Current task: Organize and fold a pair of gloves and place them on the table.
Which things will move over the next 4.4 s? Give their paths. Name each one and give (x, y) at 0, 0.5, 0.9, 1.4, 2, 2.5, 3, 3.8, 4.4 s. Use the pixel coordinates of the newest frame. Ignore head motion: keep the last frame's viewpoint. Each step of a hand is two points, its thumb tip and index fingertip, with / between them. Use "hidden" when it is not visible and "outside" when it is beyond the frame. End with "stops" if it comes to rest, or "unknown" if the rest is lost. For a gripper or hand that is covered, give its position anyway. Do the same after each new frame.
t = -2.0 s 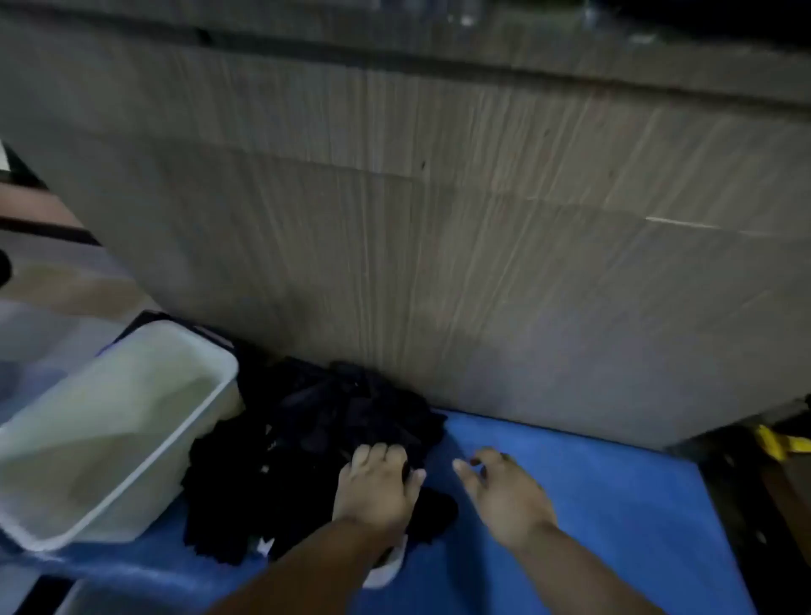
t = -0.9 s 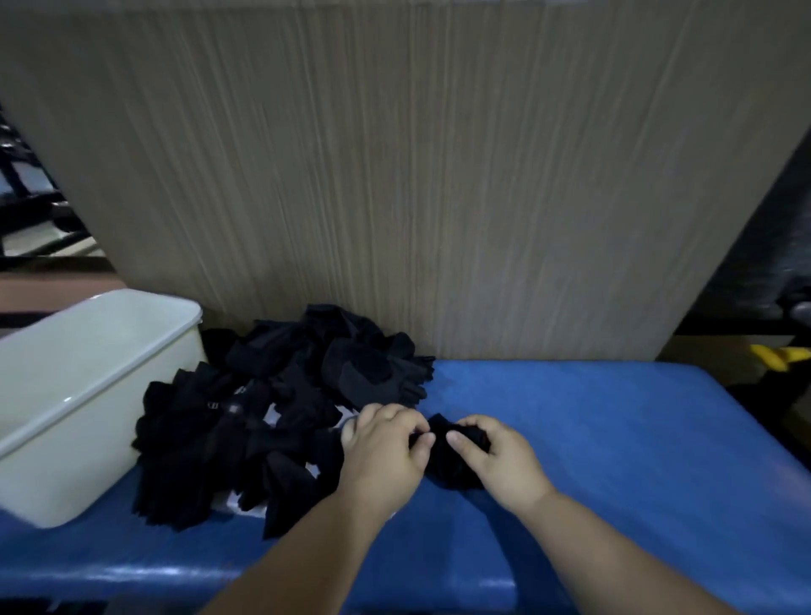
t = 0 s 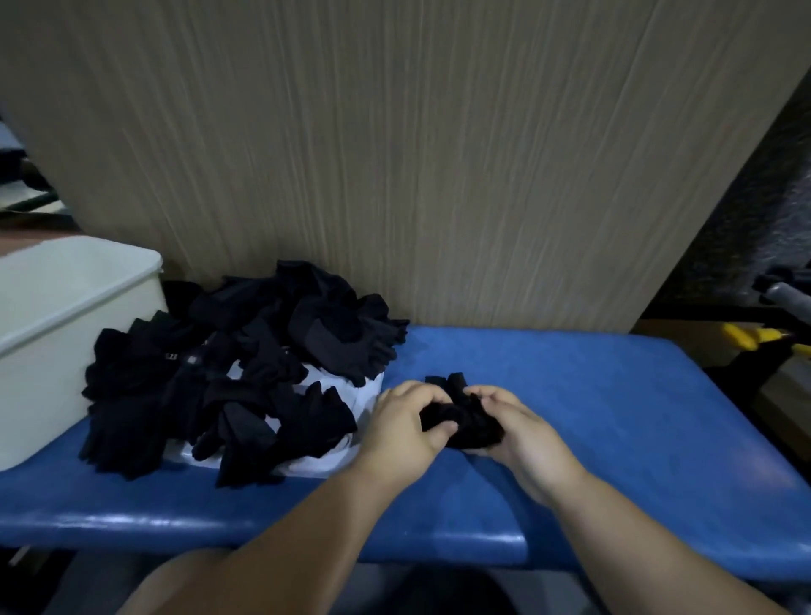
black fingerless glove: (461, 413) (468, 393) (469, 394) (466, 399) (477, 386) (479, 390) (457, 389) (489, 407) (470, 403)
left hand: (455, 421)/(455, 407) (457, 406)/(457, 399) (469, 412)/(465, 395) (458, 407)/(450, 406) (466, 417)/(467, 403) (454, 388)/(450, 408) (445, 388)/(454, 386) (468, 397)/(477, 390) (478, 386)/(469, 387)
right hand: (480, 401)/(459, 396) (478, 409)/(485, 398) (479, 403)/(501, 404) (478, 407)/(502, 408) (505, 409)/(518, 406) (519, 418)/(499, 381) (497, 436)/(473, 401) (507, 400)/(500, 384) (501, 397)/(480, 368)

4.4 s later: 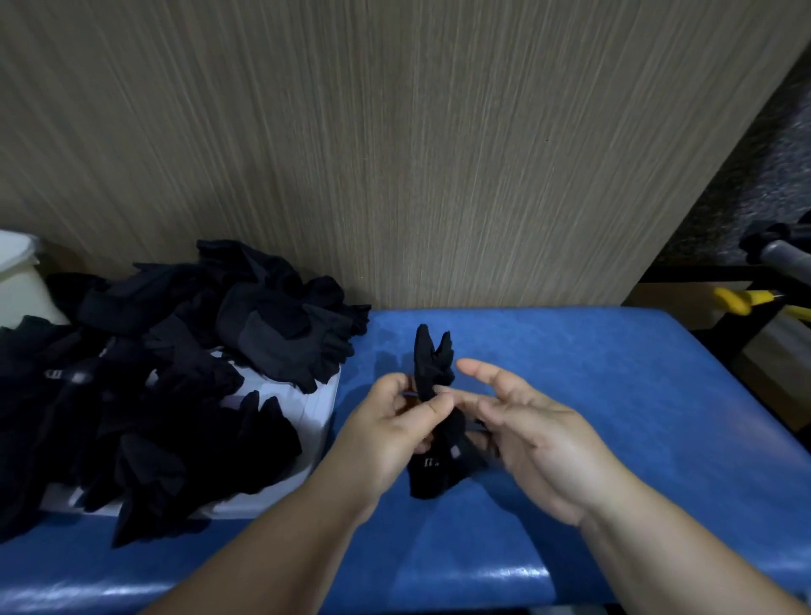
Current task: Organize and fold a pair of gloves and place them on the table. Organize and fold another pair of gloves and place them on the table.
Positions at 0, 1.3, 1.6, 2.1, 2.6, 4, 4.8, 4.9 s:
black fingerless glove: (438, 418) (461, 439) (471, 444) (565, 418) (648, 409) (655, 412) stops
black fingerless glove: (283, 335) (283, 335) (283, 335) (283, 335) (283, 335) (279, 326) (454, 435) (467, 451)
left hand: (450, 391)/(440, 390) (453, 443)/(448, 388) (450, 447)/(429, 374) (546, 437)/(539, 388) (638, 423)/(621, 375) (315, 361)/(312, 345) (423, 428)/(411, 367) (437, 452)/(422, 360)
right hand: (478, 406)/(452, 366) (467, 448)/(474, 386) (489, 420)/(516, 391) (588, 393)/(595, 374) (674, 395)/(687, 363) (328, 340)/(342, 348) (501, 442)/(467, 414) (513, 450)/(472, 419)

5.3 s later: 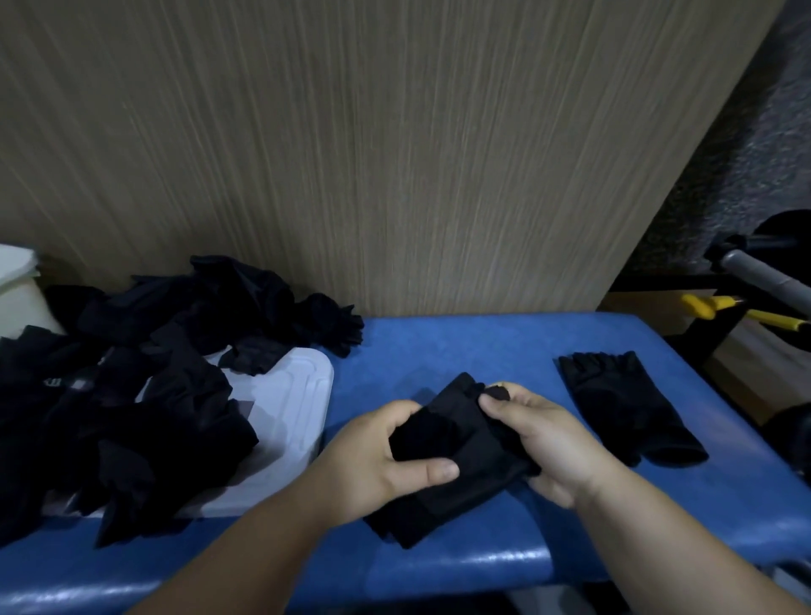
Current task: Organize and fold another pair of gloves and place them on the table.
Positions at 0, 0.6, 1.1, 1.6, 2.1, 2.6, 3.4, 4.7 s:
black fingerless glove: (627, 408) (627, 408) (627, 408) (627, 408) (627, 408) (619, 404) (544, 412) (451, 421)
black fingerless glove: (452, 457) (431, 432) (461, 446) (451, 443) (461, 444) (461, 441) (459, 444) (458, 455)
left hand: (459, 469)/(446, 429) (407, 404)/(412, 414) (432, 434)/(406, 441) (444, 447)/(453, 403) (443, 449)/(443, 402) (447, 450)/(442, 403) (448, 454)/(449, 405) (418, 414)/(410, 410)
right hand: (476, 399)/(475, 404) (462, 420)/(456, 399) (484, 412)/(488, 357) (452, 450)/(450, 398) (482, 440)/(478, 390) (626, 412)/(674, 406) (542, 396)/(545, 361) (478, 405)/(477, 404)

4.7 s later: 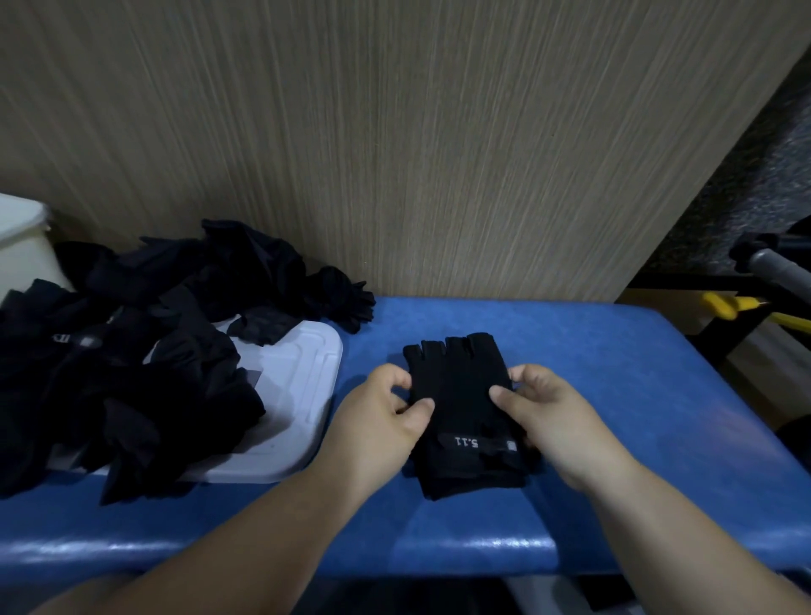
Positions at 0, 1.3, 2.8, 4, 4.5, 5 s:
black fingerless glove: (461, 403) (459, 426) (478, 398) (462, 427) (454, 426) (460, 436)
black fingerless glove: (466, 437) (461, 449) (476, 406) (462, 433) (454, 432) (459, 441)
left hand: (428, 393)/(420, 389) (442, 433)/(442, 378) (435, 394)/(443, 405) (468, 446)/(467, 384) (451, 454)/(432, 375) (445, 418)/(411, 421)
right hand: (490, 388)/(488, 388) (468, 428)/(472, 374) (494, 426)/(493, 410) (487, 413)/(462, 365) (479, 408)/(469, 369) (470, 435)/(500, 407)

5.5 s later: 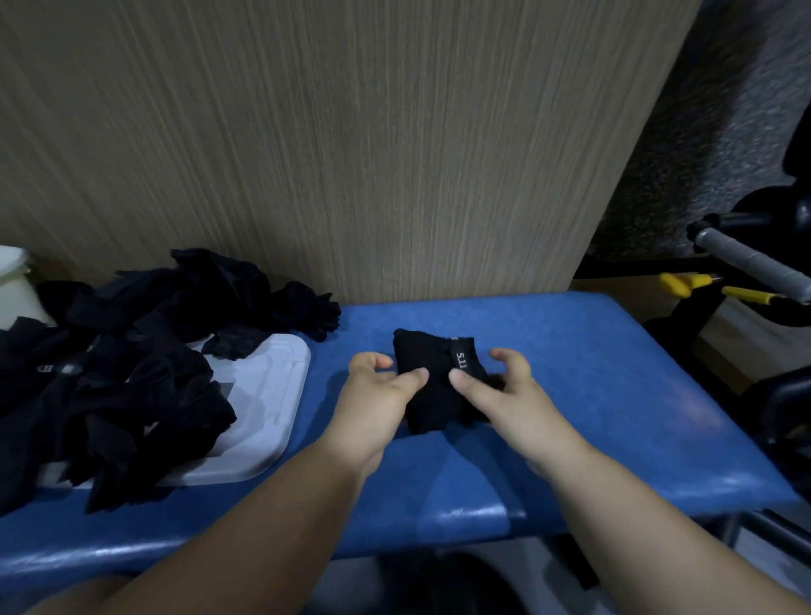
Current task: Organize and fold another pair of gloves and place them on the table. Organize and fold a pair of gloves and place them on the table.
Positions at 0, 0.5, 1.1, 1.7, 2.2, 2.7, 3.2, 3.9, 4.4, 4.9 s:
black fingerless glove: (437, 377) (527, 324) (556, 299) (549, 307) (547, 304) (555, 302) stops
black fingerless glove: (437, 383) (527, 330) (555, 304) (549, 312) (547, 310) (556, 307) stops
black fingerless glove: (304, 311) (304, 311) (304, 311) (304, 311) (304, 311) (304, 311) (306, 307) (326, 326) (420, 387) (417, 401)
left hand: (423, 367)/(397, 359) (509, 316)/(489, 310) (539, 301)/(521, 282) (538, 299)/(534, 278) (536, 298)/(523, 277) (354, 330)/(344, 318) (273, 338)/(265, 321) (290, 320)/(296, 310) (402, 390)/(395, 389) (395, 402)/(383, 406)
right hand: (448, 372)/(482, 349) (538, 331)/(542, 321) (566, 299)/(592, 271) (566, 297)/(566, 279) (567, 293)/(569, 273) (451, 327)/(446, 328) (300, 305)/(320, 290) (325, 329)/(326, 328) (428, 394)/(427, 380) (421, 427)/(427, 412)

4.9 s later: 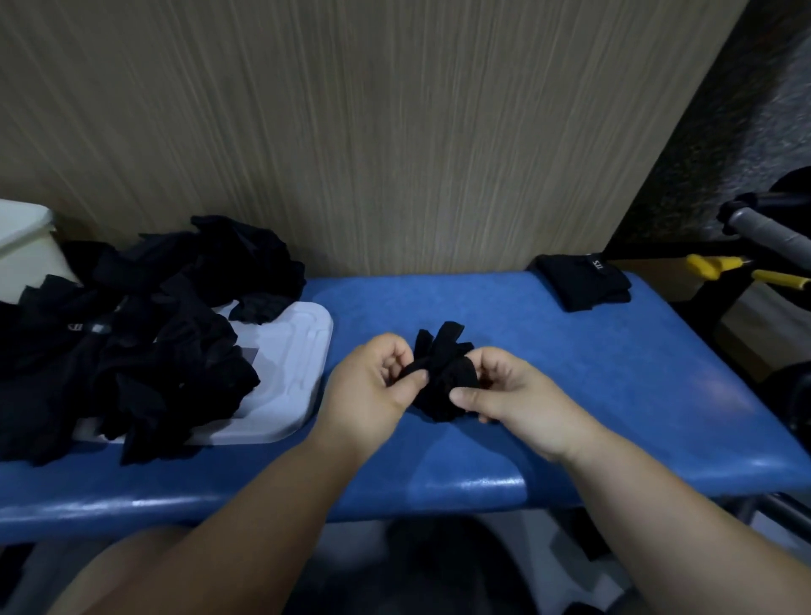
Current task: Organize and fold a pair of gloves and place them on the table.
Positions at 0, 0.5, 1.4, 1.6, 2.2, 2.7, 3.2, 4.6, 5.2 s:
black fingerless glove: (441, 373) (445, 371) (444, 353) (434, 352) (455, 359) (427, 343) (461, 383) (469, 381) (465, 404)
left hand: (421, 372)/(410, 375) (424, 358)/(401, 372) (437, 372)/(435, 348) (429, 367)/(428, 355) (453, 405)/(453, 371) (411, 359)/(405, 363) (436, 381)/(459, 366) (433, 348)/(416, 365) (426, 385)/(404, 315)
right hand: (448, 397)/(454, 383) (459, 370)/(493, 380) (450, 362)/(472, 363) (448, 391)/(461, 364) (461, 368)/(488, 377) (439, 387)/(461, 394) (463, 347)/(442, 364) (481, 380)/(459, 354) (478, 377)/(487, 365)

